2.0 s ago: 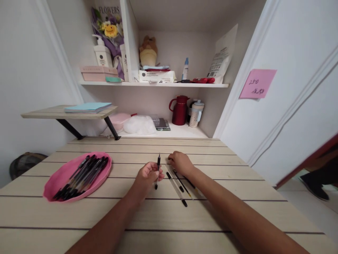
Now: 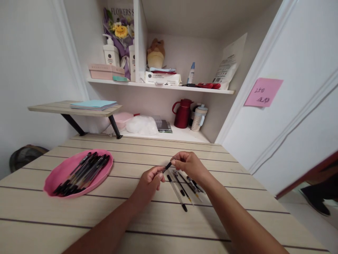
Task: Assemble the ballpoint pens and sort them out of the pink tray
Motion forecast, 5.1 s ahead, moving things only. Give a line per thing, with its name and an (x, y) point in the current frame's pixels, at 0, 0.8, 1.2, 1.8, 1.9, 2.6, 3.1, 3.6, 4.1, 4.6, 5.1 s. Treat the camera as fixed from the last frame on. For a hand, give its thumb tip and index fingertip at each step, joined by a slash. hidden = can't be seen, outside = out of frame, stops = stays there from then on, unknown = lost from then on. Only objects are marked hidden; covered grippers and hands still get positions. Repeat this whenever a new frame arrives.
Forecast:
clear ballpoint pen with black grip: (162, 173) (160, 172) (160, 173) (160, 174) (160, 174) (161, 178) (161, 174) (157, 175) (158, 174) (160, 171) (166, 165)
clear pen cap with black clip: hidden hidden hidden hidden hidden hidden hidden (183, 168) (182, 168) (182, 149) (185, 146)
small metal pen tip cone: (172, 162) (171, 160) (170, 161) (170, 159) (170, 161) (170, 161) (169, 163) (163, 157) (165, 160) (169, 157) (176, 154)
left hand: (162, 175)/(167, 169) (164, 175)/(163, 167) (164, 175)/(163, 169) (164, 176)/(164, 170) (164, 176)/(163, 170) (164, 176)/(165, 175) (164, 175)/(164, 170) (161, 172)/(163, 170) (161, 173)/(163, 171) (164, 170)/(165, 169) (170, 166)/(171, 164)
right hand: (172, 162)/(173, 164) (173, 158)/(169, 159) (170, 162)/(171, 163) (170, 164)/(171, 163) (169, 163)/(173, 164) (170, 162)/(168, 161) (169, 164)/(169, 163) (188, 151)/(188, 153) (187, 169)/(185, 169) (182, 150)/(180, 147) (185, 145)/(185, 145)

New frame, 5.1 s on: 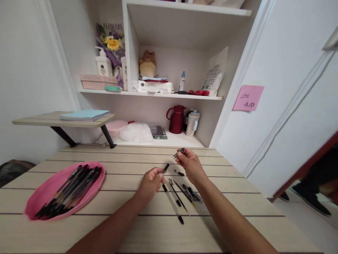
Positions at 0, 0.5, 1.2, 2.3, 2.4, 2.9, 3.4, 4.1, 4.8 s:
clear ballpoint pen with black grip: (161, 175) (161, 182) (154, 172) hidden hidden hidden hidden hidden hidden
clear ballpoint pen with black grip: (173, 203) (173, 203) (173, 203) (173, 203) (173, 203) (173, 206) (156, 200) (162, 202) (164, 204)
black ink refill: (185, 194) (185, 194) (185, 194) (185, 194) (185, 194) (185, 194) (186, 186) (187, 173) (186, 172)
clear pen cap with black clip: (178, 154) (167, 165) (161, 163) hidden hidden hidden hidden hidden hidden
left hand: (164, 175)/(166, 173) (164, 178)/(165, 180) (158, 171)/(159, 169) (128, 178)/(129, 179) (150, 187)/(149, 188) (171, 195)/(166, 184) (157, 194)/(157, 183) (167, 196)/(167, 193) (171, 200)/(169, 195)
right hand: (178, 154)/(178, 152) (166, 166)/(165, 164) (175, 156)/(173, 157) (188, 167)/(189, 169) (188, 169)/(188, 172) (187, 175)/(188, 179) (182, 186)/(183, 188) (189, 168)/(188, 166) (191, 166)/(189, 165)

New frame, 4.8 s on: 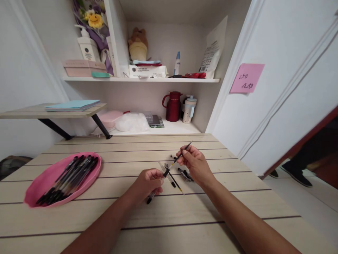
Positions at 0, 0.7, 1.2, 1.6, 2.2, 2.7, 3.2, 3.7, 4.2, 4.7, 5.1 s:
clear ballpoint pen with black grip: (158, 186) (159, 180) (153, 171) stops
black ink refill: (180, 156) (164, 168) (152, 159) (152, 158) (153, 156) (163, 159) hidden hidden hidden hidden hidden
small metal pen tip cone: hidden hidden hidden hidden (170, 156) (166, 150) (163, 155) stops
left hand: (165, 182)/(164, 178) (163, 176)/(163, 174) (157, 170)/(153, 167) (157, 170)/(152, 167) (157, 168)/(155, 166) (159, 171)/(159, 168) (158, 170)/(158, 168) stops
right hand: (184, 150)/(182, 149) (181, 153)/(177, 157) (178, 157)/(178, 159) (168, 166)/(170, 166) (170, 159)/(170, 160) (168, 148)/(167, 149) (163, 153)/(163, 155) (163, 156)/(163, 157) (162, 158)/(164, 159) (161, 160)/(160, 157) (162, 159)/(161, 156)

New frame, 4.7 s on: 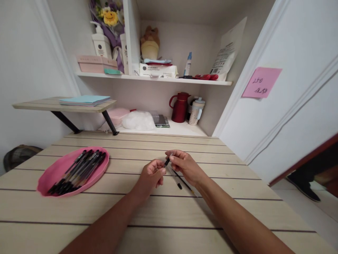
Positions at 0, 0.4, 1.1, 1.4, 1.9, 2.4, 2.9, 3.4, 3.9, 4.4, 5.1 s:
clear ballpoint pen with black grip: (162, 169) (161, 170) (160, 169) (160, 169) (163, 160) (167, 153) (168, 155) (164, 153) stops
black rubber pen grip: (182, 160) (182, 160) (182, 160) (182, 160) (182, 160) (182, 160) (182, 160) (181, 158) (180, 159) (178, 170) (178, 170)
small metal pen tip cone: (170, 157) (170, 157) (169, 158) (169, 157) (170, 143) (174, 140) (175, 142) (169, 139) stops
left hand: (166, 170)/(165, 168) (166, 170)/(164, 168) (166, 171)/(162, 168) (165, 170)/(162, 168) (166, 156)/(164, 156) (171, 150)/(169, 151) (171, 151)/(171, 152) (167, 151)/(168, 148) stops
right hand: (170, 159)/(168, 157) (171, 159)/(169, 156) (169, 159)/(168, 158) (169, 158)/(167, 156) (172, 145)/(168, 144) (175, 141)/(174, 143) (177, 140)/(173, 142) (183, 162)/(182, 160) (183, 164)/(181, 164) (182, 160)/(182, 163) (198, 171)/(197, 173)

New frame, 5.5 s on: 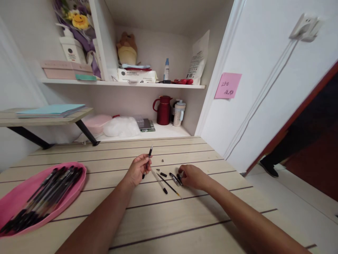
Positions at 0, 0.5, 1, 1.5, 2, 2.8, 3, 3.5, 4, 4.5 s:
clear ballpoint pen with black grip: (147, 162) (151, 167) (153, 165) (154, 165) (143, 161) (42, 184) hidden hidden hidden hidden
clear pen barrel with black end: (159, 181) (159, 181) (159, 181) (159, 181) (159, 181) (159, 181) (159, 181) (159, 181) (153, 184) (152, 186)
clear pen cap with black clip: (181, 178) (169, 146) (160, 155) (160, 155) (149, 153) hidden hidden hidden hidden hidden
black rubber pen grip: (163, 174) (163, 174) (163, 174) (163, 174) (163, 174) (163, 174) (163, 174) (163, 174) (163, 173) (165, 158)
small metal pen tip cone: (152, 147) (159, 153) hidden hidden hidden hidden hidden hidden hidden hidden
left hand: (150, 159)/(151, 157) (155, 163)/(156, 162) (157, 164)/(157, 164) (158, 164)/(158, 161) (149, 162)/(148, 160) (56, 175)/(55, 178) (87, 169)/(88, 168) (154, 178)/(148, 177) (152, 178)/(149, 177) (156, 179)/(153, 181)
right hand: (186, 180)/(180, 175) (170, 145)/(172, 143) (158, 156)/(159, 151) (158, 156)/(159, 153) (175, 161)/(179, 167) (175, 164)/(178, 167) (176, 164)/(178, 167) (174, 162)/(176, 164) (164, 176)/(165, 176) (166, 156)/(166, 155)

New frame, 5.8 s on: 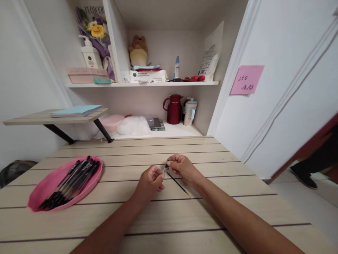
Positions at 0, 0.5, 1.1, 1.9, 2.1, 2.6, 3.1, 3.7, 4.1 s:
clear pen barrel with black end: (160, 178) (157, 175) (151, 174) (155, 179) stops
black ink refill: (179, 184) (179, 184) (179, 184) (178, 152) (178, 151) (177, 151) (177, 152) (165, 160) (162, 163)
black rubber pen grip: (167, 167) (161, 161) (155, 160) (162, 167) (162, 168) (163, 168) (163, 169) (161, 167) (160, 166)
left hand: (165, 176)/(162, 177) (161, 171)/(160, 167) (154, 166)/(158, 163) (159, 172)/(163, 171) (159, 173)/(164, 172) (160, 173)/(165, 172) (161, 174)/(165, 172) (158, 171)/(163, 170) (158, 171)/(162, 169)
right hand: (168, 163)/(169, 163) (174, 155)/(173, 154) (179, 162)/(179, 164) (181, 145)/(180, 142) (184, 144)/(183, 142) (183, 144)/(182, 142) (181, 146)/(179, 145) (173, 152)/(173, 152) (171, 159)/(170, 159)

